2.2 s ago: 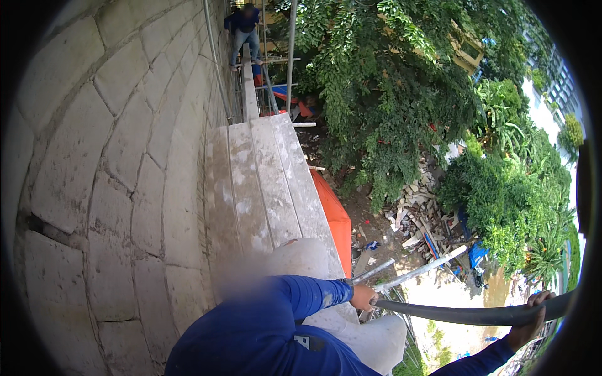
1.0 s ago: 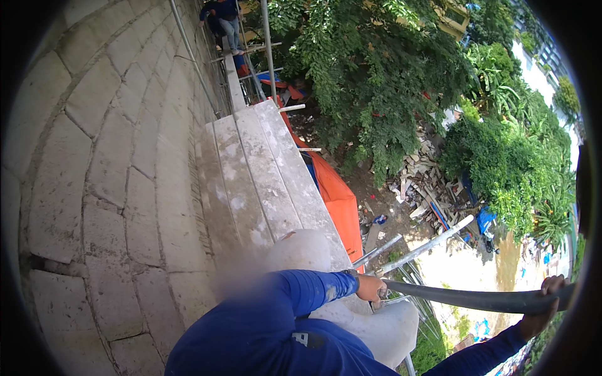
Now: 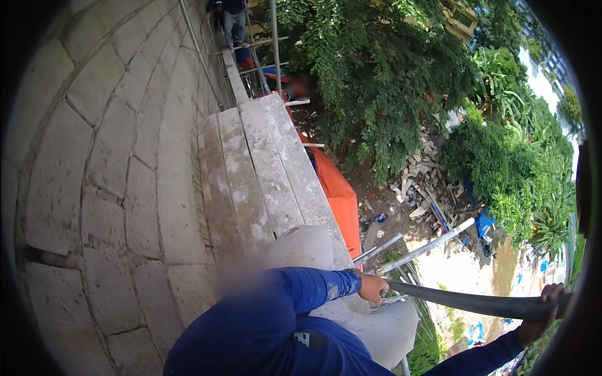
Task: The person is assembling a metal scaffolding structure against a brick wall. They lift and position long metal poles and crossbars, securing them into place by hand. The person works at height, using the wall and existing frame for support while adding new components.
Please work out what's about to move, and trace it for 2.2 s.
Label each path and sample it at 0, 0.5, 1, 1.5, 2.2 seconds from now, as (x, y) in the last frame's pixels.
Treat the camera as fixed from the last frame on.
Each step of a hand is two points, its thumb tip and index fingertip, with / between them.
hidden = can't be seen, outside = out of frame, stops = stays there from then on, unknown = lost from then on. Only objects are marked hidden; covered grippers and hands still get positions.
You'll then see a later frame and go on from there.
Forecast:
small metal fastener: (383, 293) (383, 293) (383, 293) (385, 255) hidden
left hand: (378, 304)/(379, 295) (378, 304)/(380, 296) (377, 305)/(378, 296) (384, 265)/(384, 259) (297, 80)/(271, 61)
right hand: (556, 301)/(560, 286) (555, 302)/(560, 287) (553, 306)/(562, 283) (555, 296)/(561, 277) (556, 290)/(560, 272)

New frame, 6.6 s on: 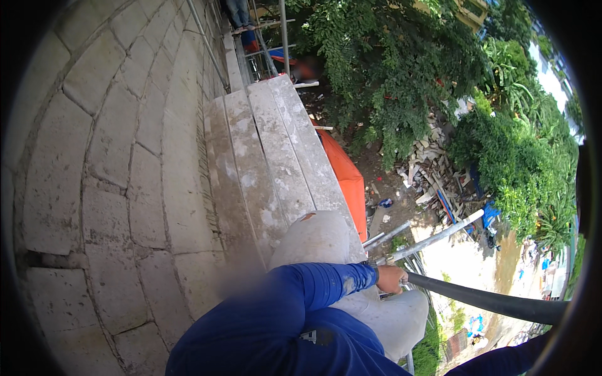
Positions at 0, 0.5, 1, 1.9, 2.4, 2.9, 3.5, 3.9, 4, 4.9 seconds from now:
small metal fastener: (403, 282) (404, 284) (397, 290) (375, 215) hidden hidden hidden hidden hidden hidden
left hand: (398, 294)/(403, 282) (399, 295)/(403, 283) (393, 299)/(399, 287) (375, 227)/(377, 220) (444, 269)/(450, 262) (504, 325)/(521, 289) (503, 317)/(517, 293) (491, 312)/(488, 307) (490, 311)/(484, 307) (492, 302)/(490, 293)

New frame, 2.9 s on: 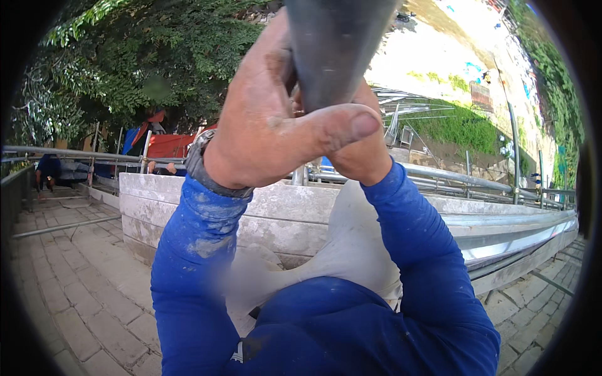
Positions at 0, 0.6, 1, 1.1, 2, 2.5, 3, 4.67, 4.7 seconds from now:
left hand: (365, 122)/(328, 22) (356, 106)/(304, 47) (351, 114)/(332, 120) (346, 117)/(328, 128) (317, 113)/(309, 103) (338, 133)/(316, 111) (335, 142)/(322, 102) (344, 120)/(316, 75) (345, 123)/(317, 78)
right hand: (293, 119)/(308, 66) (302, 146)/(301, 132) (307, 146)/(307, 132) (306, 145)/(308, 131) (306, 153)/(303, 148) (309, 157)/(304, 147) (301, 163)/(301, 143) unknown

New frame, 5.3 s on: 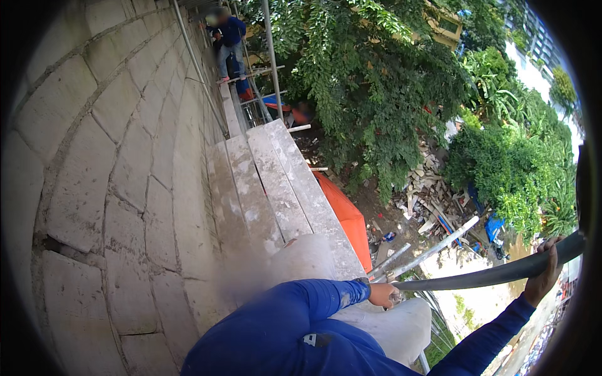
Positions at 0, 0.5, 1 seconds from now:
small metal fastener: (395, 297) (391, 301) (401, 309)
left hand: (385, 307)/(391, 298) (383, 311)/(389, 302) (393, 320)/(401, 310)
right hand: (554, 247)/(557, 235) (563, 243)/(561, 237) (566, 244)/(564, 235)

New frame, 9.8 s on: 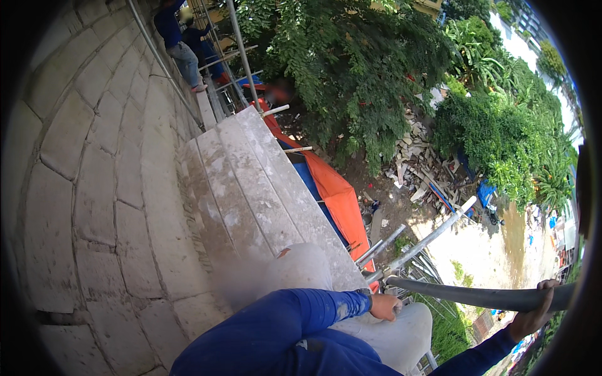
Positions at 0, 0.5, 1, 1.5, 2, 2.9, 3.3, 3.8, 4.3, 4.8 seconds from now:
small metal fastener: (397, 309) (396, 309) (396, 310) (396, 310) (395, 310) (393, 311) (394, 310) (395, 309) (391, 310) (411, 262)
left hand: (392, 320)/(395, 312) (391, 320)/(395, 312) (391, 320)/(395, 312) (391, 321)/(393, 312) (391, 321)/(393, 313) (389, 321)/(393, 312) (391, 321)/(394, 312) (391, 320)/(394, 312) (388, 320)/(390, 312) (414, 271)/(415, 264)
right hand: (553, 290)/(558, 278) (551, 291)/(559, 279) (552, 292)/(560, 279) (552, 293)/(557, 281) (552, 292)/(560, 280) (551, 296)/(555, 285) (553, 293)/(555, 284) (553, 292)/(553, 285) (539, 292)/(543, 283) (502, 277)/(515, 272)

